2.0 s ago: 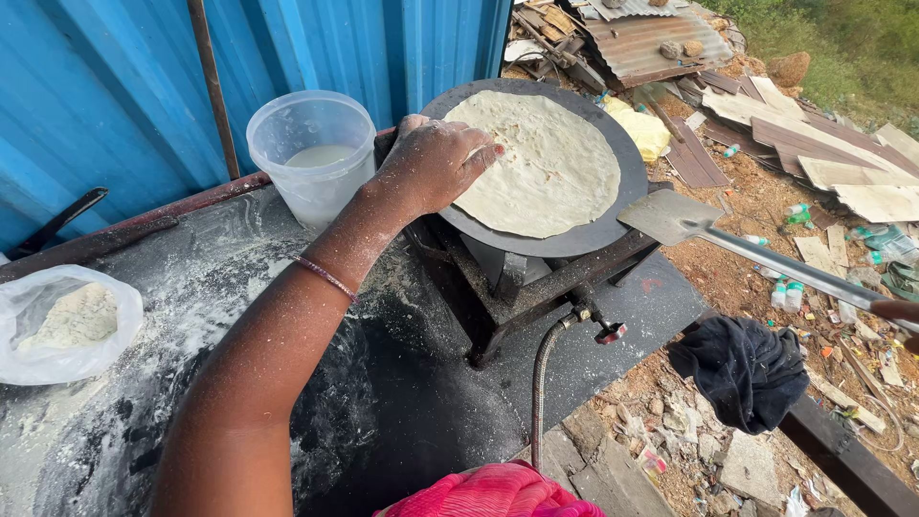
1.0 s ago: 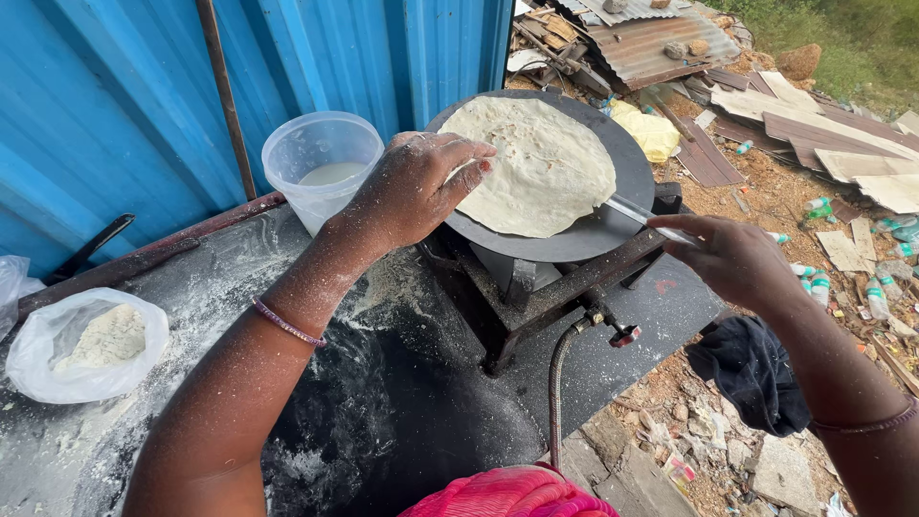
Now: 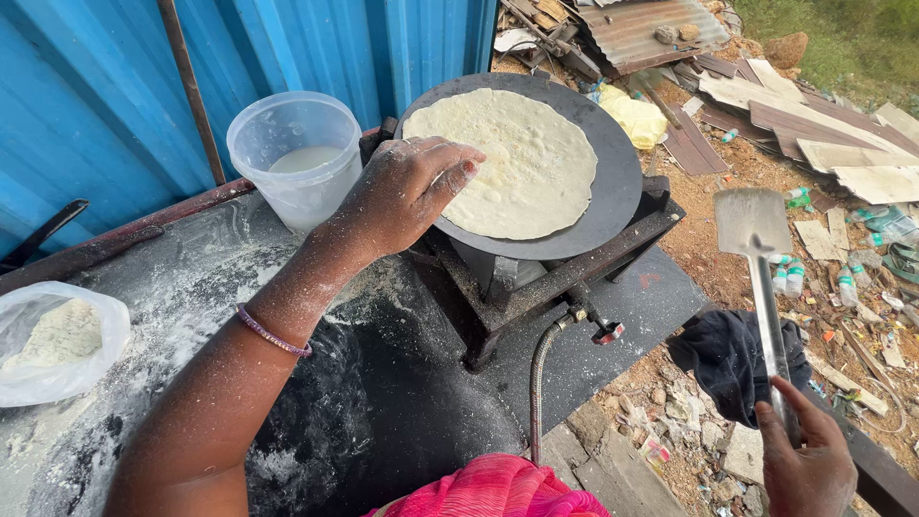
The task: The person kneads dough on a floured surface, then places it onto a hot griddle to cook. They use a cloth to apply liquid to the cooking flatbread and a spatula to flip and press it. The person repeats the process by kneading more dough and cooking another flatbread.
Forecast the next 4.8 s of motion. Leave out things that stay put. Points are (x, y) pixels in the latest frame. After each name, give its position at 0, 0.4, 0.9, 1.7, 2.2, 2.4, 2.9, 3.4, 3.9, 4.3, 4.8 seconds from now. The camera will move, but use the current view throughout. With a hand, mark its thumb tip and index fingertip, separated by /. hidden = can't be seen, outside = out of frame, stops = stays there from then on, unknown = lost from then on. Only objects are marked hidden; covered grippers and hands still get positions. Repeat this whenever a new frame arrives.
long metal spatula: (764, 302) (649, 344) (620, 340) stops
round flatbread: (501, 164) (501, 164) (501, 164) (501, 164) (501, 164) (501, 164) (501, 164) (496, 171) (522, 212) (527, 191) (522, 180)
left hand: (473, 166)/(480, 157) (491, 187)/(502, 169) (307, 264)/(337, 247) (403, 321)/(422, 307) (345, 345)/(365, 333) (334, 348)/(353, 340) (329, 363)/(350, 352) stops
right hand: (761, 410)/(776, 388) (637, 425)/(643, 394) (605, 391)/(620, 363) (766, 395)/(789, 369) (743, 330)/(761, 311) (740, 313)/(749, 300) (762, 204)/(762, 209) (440, 121)/(440, 116) (466, 183)/(469, 211) (570, 167)/(560, 160) (469, 183)/(445, 174)

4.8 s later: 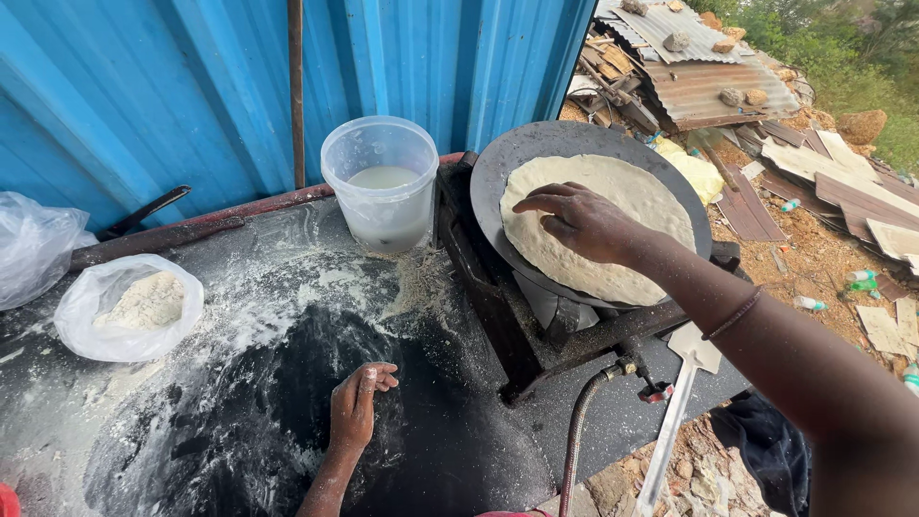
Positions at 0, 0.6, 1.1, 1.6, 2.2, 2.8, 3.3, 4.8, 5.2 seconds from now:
round flatbread: (597, 228) (613, 244) (606, 240) (606, 240) (624, 127) (599, 207) (522, 199) stops
left hand: (369, 369)/(392, 367) (372, 368)/(395, 367) (368, 369)/(389, 368) (370, 367)/(391, 366) (368, 364)/(390, 363) (583, 239)/(559, 236) (599, 165)/(568, 151) (120, 482)/(142, 458) (171, 457)/(168, 437)
right hand: (542, 222)/(519, 209) (650, 216)/(625, 207) (650, 226)/(639, 213) (661, 332)/(638, 283) (707, 41)/(692, 40) (661, 198)/(649, 189) (691, 209)/(673, 199) (527, 450)/(518, 439) (289, 498)/(239, 439)

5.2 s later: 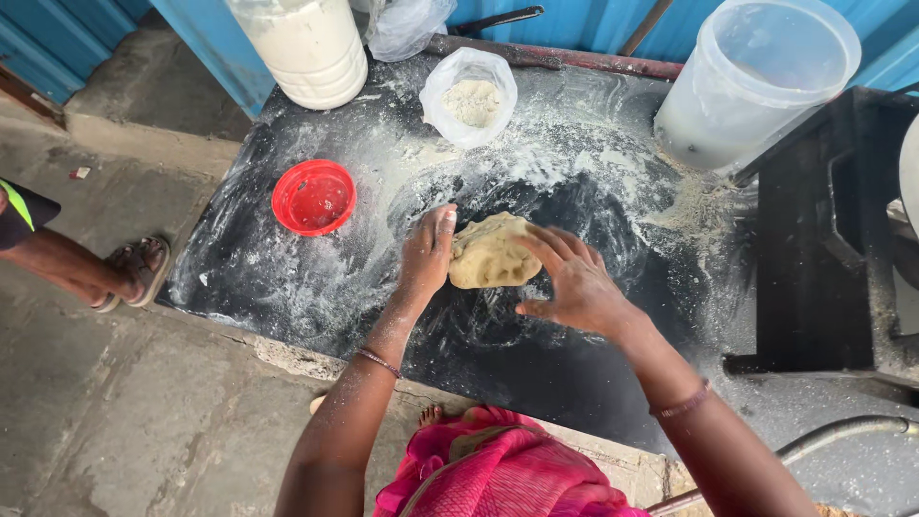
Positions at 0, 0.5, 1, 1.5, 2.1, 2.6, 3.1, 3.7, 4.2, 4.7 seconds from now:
lump of dough: (492, 251) (547, 232) (554, 255) (556, 256) (558, 258) (535, 289) (555, 275) (552, 257) (544, 281) (565, 233)
left hand: (458, 223)/(453, 209) (521, 245)/(537, 206) (566, 206)/(558, 190) (567, 268)/(571, 223) (552, 267)/(568, 235) (508, 330)/(539, 240) (555, 291)/(556, 240) (527, 311)/(538, 236) (527, 330)/(546, 246) (582, 245)/(573, 201)
right hand: (525, 309)/(518, 242) (542, 254)/(553, 210) (563, 204)/(575, 205) (557, 247)/(570, 236) (555, 266)/(571, 244) (516, 323)/(565, 256) (551, 251)/(577, 250) (527, 303)/(560, 253) (512, 293)/(562, 244) (594, 189)/(591, 214)

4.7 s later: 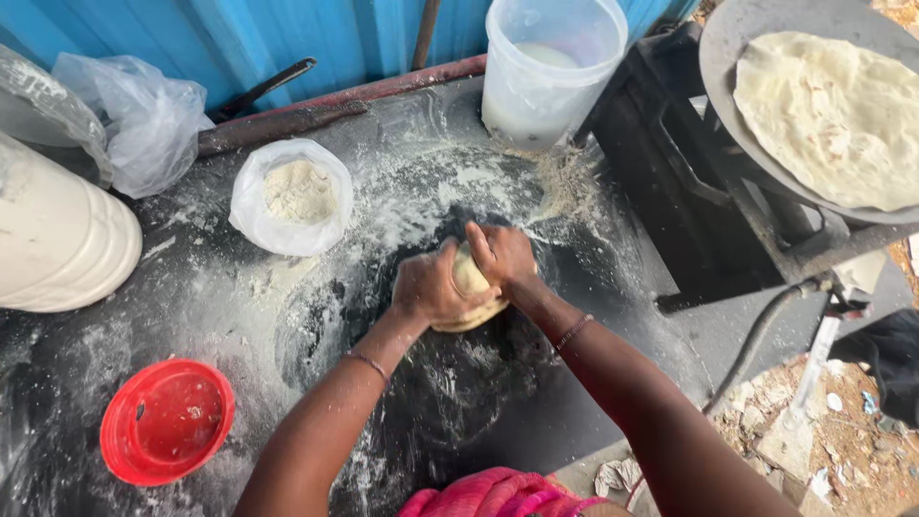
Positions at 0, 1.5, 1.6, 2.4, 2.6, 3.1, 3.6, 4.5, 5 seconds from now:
lump of dough: (468, 283) (479, 332) (490, 347) (466, 322) (463, 328) (460, 276) (456, 271) (464, 321) (459, 283)
left hand: (496, 295)/(459, 254) (498, 361)/(471, 310) (494, 378)/(478, 331) (426, 275)/(410, 254) (486, 363)/(445, 304) (478, 272)/(450, 247) (474, 301)/(445, 262) (489, 345)/(452, 295) (486, 298)/(448, 268)
right hand: (470, 231)/(477, 248) (484, 338)/(493, 295) (497, 368)/(499, 324) (496, 263)/(478, 247) (472, 343)/(467, 297) (446, 250)/(460, 234) (457, 293)/(460, 252) (454, 327)/(466, 290) (459, 245)/(464, 235)

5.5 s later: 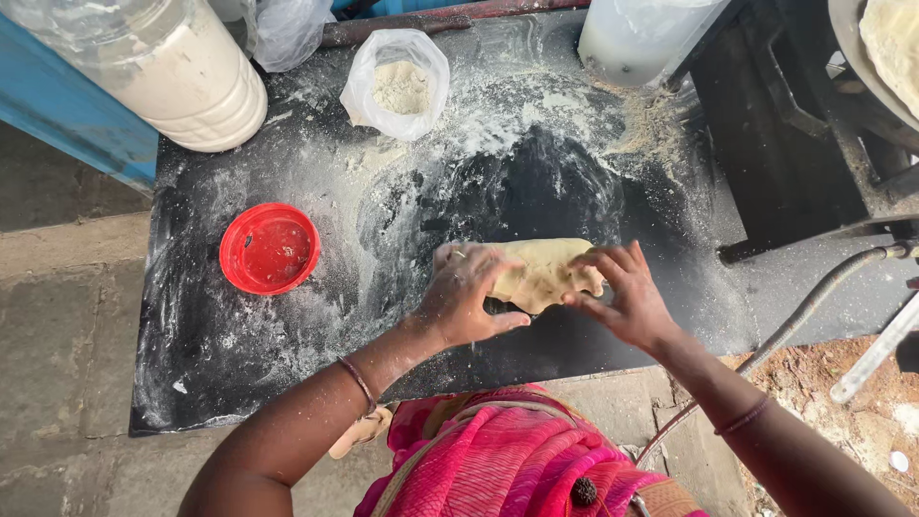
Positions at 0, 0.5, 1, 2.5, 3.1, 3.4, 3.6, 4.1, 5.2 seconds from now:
lump of dough: (534, 271) (544, 236) (588, 198) (533, 156) (514, 210) (524, 188) (526, 165) (521, 240) (521, 231)
left hand: (527, 335)/(517, 261) (543, 287)/(524, 233) (557, 236)/(539, 171) (545, 160)/(525, 151) (550, 255)/(525, 217) (559, 239)/(528, 199) (555, 158)/(529, 171) (539, 297)/(521, 240) (535, 253)/(521, 218)
right hand: (559, 313)/(563, 259) (528, 273)/(537, 227) (550, 232)/(569, 171) (545, 156)/(547, 145) (527, 237)/(541, 206) (523, 221)/(531, 196) (535, 156)/(545, 180) (534, 274)/(536, 235) (553, 227)/(553, 207)

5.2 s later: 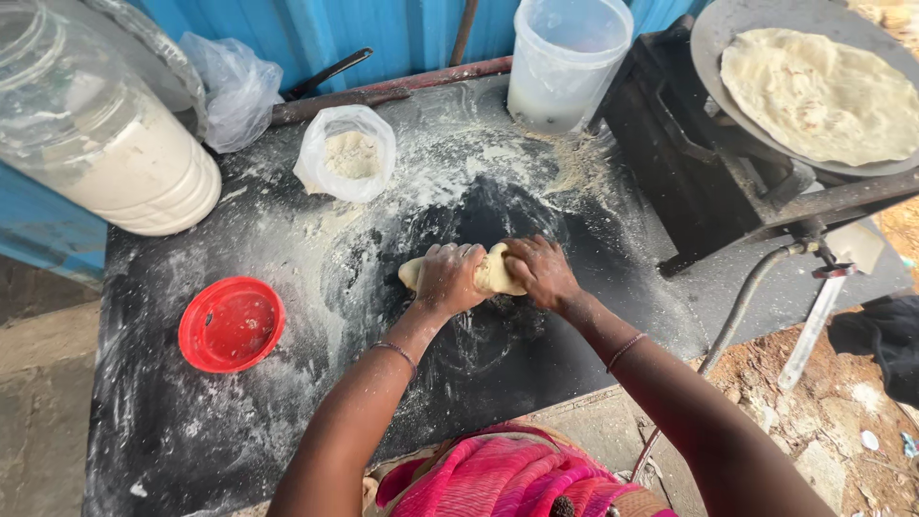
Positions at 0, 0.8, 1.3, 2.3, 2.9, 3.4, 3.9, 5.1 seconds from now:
round flatbread: (821, 95) (821, 95) (821, 95) (828, 147) (889, 130) (897, 130) (898, 97) (874, 137)
lump of dough: (481, 271) (488, 245) (528, 316) (836, 228) stops
left hand: (499, 289)/(480, 259) (510, 267)/(480, 239) (509, 338)/(499, 303) (832, 102)/(754, 139) (854, 93)/(761, 141) (911, 17)/(835, 43) (829, 33)/(790, 55) (876, 83)/(851, 80)
right hand: (511, 263)/(508, 244) (486, 222)/(490, 229) (600, 276)/(572, 283) (802, 88)/(787, 97) (894, 140)/(870, 139) outside outside (827, 74)/(780, 75)

